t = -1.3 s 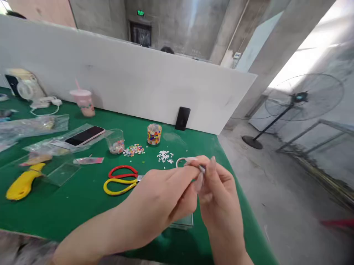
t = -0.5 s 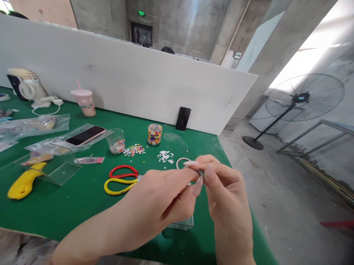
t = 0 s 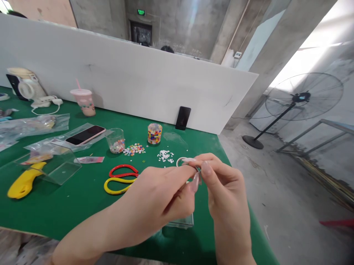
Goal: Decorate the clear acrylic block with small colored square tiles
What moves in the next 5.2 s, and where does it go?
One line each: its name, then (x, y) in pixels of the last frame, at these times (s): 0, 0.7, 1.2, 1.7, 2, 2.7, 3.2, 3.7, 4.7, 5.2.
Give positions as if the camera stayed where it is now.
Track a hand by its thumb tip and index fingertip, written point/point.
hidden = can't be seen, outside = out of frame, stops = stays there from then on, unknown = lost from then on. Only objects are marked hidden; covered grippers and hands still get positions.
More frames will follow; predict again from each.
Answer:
left hand: (184, 180)/(178, 198) (187, 179)/(190, 186) (187, 178)/(183, 197) (184, 177)/(181, 194) (186, 178)/(187, 191) (185, 178)/(183, 195) (182, 177)/(182, 194) (170, 156)/(165, 160) (165, 150)/(162, 148) (164, 149)/(162, 147)
right hand: (200, 163)/(191, 167) (197, 161)/(189, 169) (195, 162)/(187, 170) (196, 160)/(186, 165) (197, 160)/(188, 170) (191, 166)/(188, 168) (207, 157)/(193, 164) (200, 168)/(193, 168) (174, 191)/(168, 188) (174, 194)/(170, 187)

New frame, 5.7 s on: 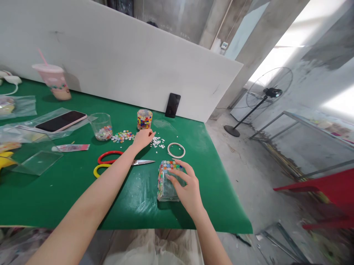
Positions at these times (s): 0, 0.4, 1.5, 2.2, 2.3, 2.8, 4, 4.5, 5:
right hand: (170, 175)/(166, 172) (171, 173)/(166, 173) (184, 159)/(178, 154) (187, 157)/(181, 154) (187, 158)/(182, 155) (188, 158)/(184, 155) (186, 159)/(179, 154) (187, 158)/(173, 160) (184, 159)/(173, 161)

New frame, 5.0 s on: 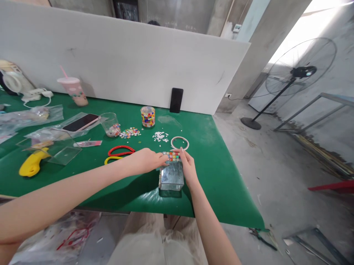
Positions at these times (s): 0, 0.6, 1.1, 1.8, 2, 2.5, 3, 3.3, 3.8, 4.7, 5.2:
clear acrylic block with colored tiles: (171, 173) (171, 173) (172, 179) (172, 180) (172, 181) (171, 180) (171, 180) (172, 180) (172, 181) (172, 179) (171, 172)
left hand: (163, 164)/(159, 164) (158, 156)/(152, 160) (172, 171)/(166, 150) (172, 182)/(172, 156) (172, 182)/(172, 157) (172, 185)/(170, 152) (172, 175)/(171, 154) (172, 176)/(173, 156) (173, 180)/(171, 154) (172, 178)/(172, 156) (133, 128)/(133, 128)
right hand: (180, 149)/(171, 152) (182, 149)/(172, 155) (186, 155)/(173, 162) (184, 157)/(173, 166) (183, 157)/(173, 166) (184, 156)/(173, 165) (183, 156)/(174, 165) (182, 157)/(174, 165) (183, 156)/(174, 166) (181, 157)/(175, 165) (182, 148)/(173, 157)

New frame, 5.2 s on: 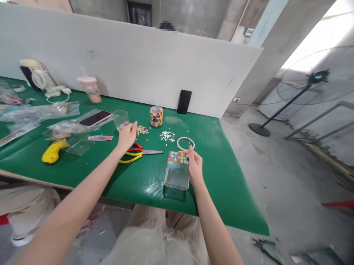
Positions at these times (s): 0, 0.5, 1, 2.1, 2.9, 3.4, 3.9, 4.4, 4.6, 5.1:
thin white tape roll: (186, 144) (186, 144) (187, 143) (194, 141) (192, 139) (191, 139) (191, 140) (190, 140) stops
left hand: (143, 126)/(142, 125) (152, 140)/(151, 136) (153, 134)/(151, 132) (175, 137)/(180, 136) (183, 138)/(182, 136) (181, 134)/(182, 133) (186, 145)/(188, 136) (185, 142)/(188, 139) (185, 140)/(187, 140) (186, 136)/(184, 142)
right hand: (190, 147)/(179, 155) (194, 145)/(185, 148) (183, 147)/(186, 143) (195, 141)/(192, 145) (190, 144)/(188, 146) stops

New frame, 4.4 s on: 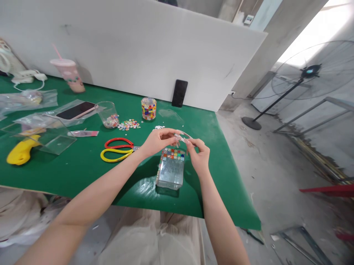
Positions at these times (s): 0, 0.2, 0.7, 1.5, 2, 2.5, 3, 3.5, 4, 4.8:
thin white tape roll: (184, 138) (184, 138) (182, 138) (181, 137) (187, 140) (175, 137) stops
small gray square tile: hidden hidden hidden hidden hidden (185, 111) (193, 102) (199, 109) (200, 110) (194, 111)
left hand: (179, 140)/(182, 135) (180, 137)/(181, 137) (180, 133)/(178, 139) (166, 124)/(164, 122) (167, 124)/(168, 120) (185, 102)/(190, 75) (174, 92)/(175, 105) (192, 117)/(189, 132) (190, 117)/(192, 128) (181, 121)/(183, 138)
right hand: (186, 140)/(183, 143) (185, 141)/(182, 143) (185, 141)/(181, 145) (190, 140)/(186, 147) (185, 138)/(186, 138) (190, 107)/(169, 116) (201, 95)/(192, 94) (204, 100)/(194, 98) (207, 99)/(192, 101) (200, 100)/(185, 104)

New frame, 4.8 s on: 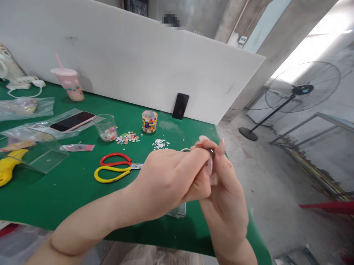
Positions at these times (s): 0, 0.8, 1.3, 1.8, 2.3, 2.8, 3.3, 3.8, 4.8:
small gray square tile: (212, 152) hidden hidden (205, 175) (205, 171) (205, 168) (206, 166) (207, 165) (214, 171)
left hand: (195, 161)/(196, 179) (182, 173)/(178, 191) (184, 180)/(186, 207) (188, 178)/(178, 201) (186, 178)/(178, 197) (188, 173)/(179, 194) (196, 170)/(185, 182) (185, 173)/(180, 190) (186, 179)/(180, 198)
right hand: (220, 142)/(201, 145) (201, 153)/(199, 188) (203, 169)/(199, 195) (206, 157)/(208, 192) (201, 158)/(206, 190) (204, 149)/(207, 188) (204, 149)/(206, 182) (209, 150)/(213, 187) (213, 149)/(214, 188)

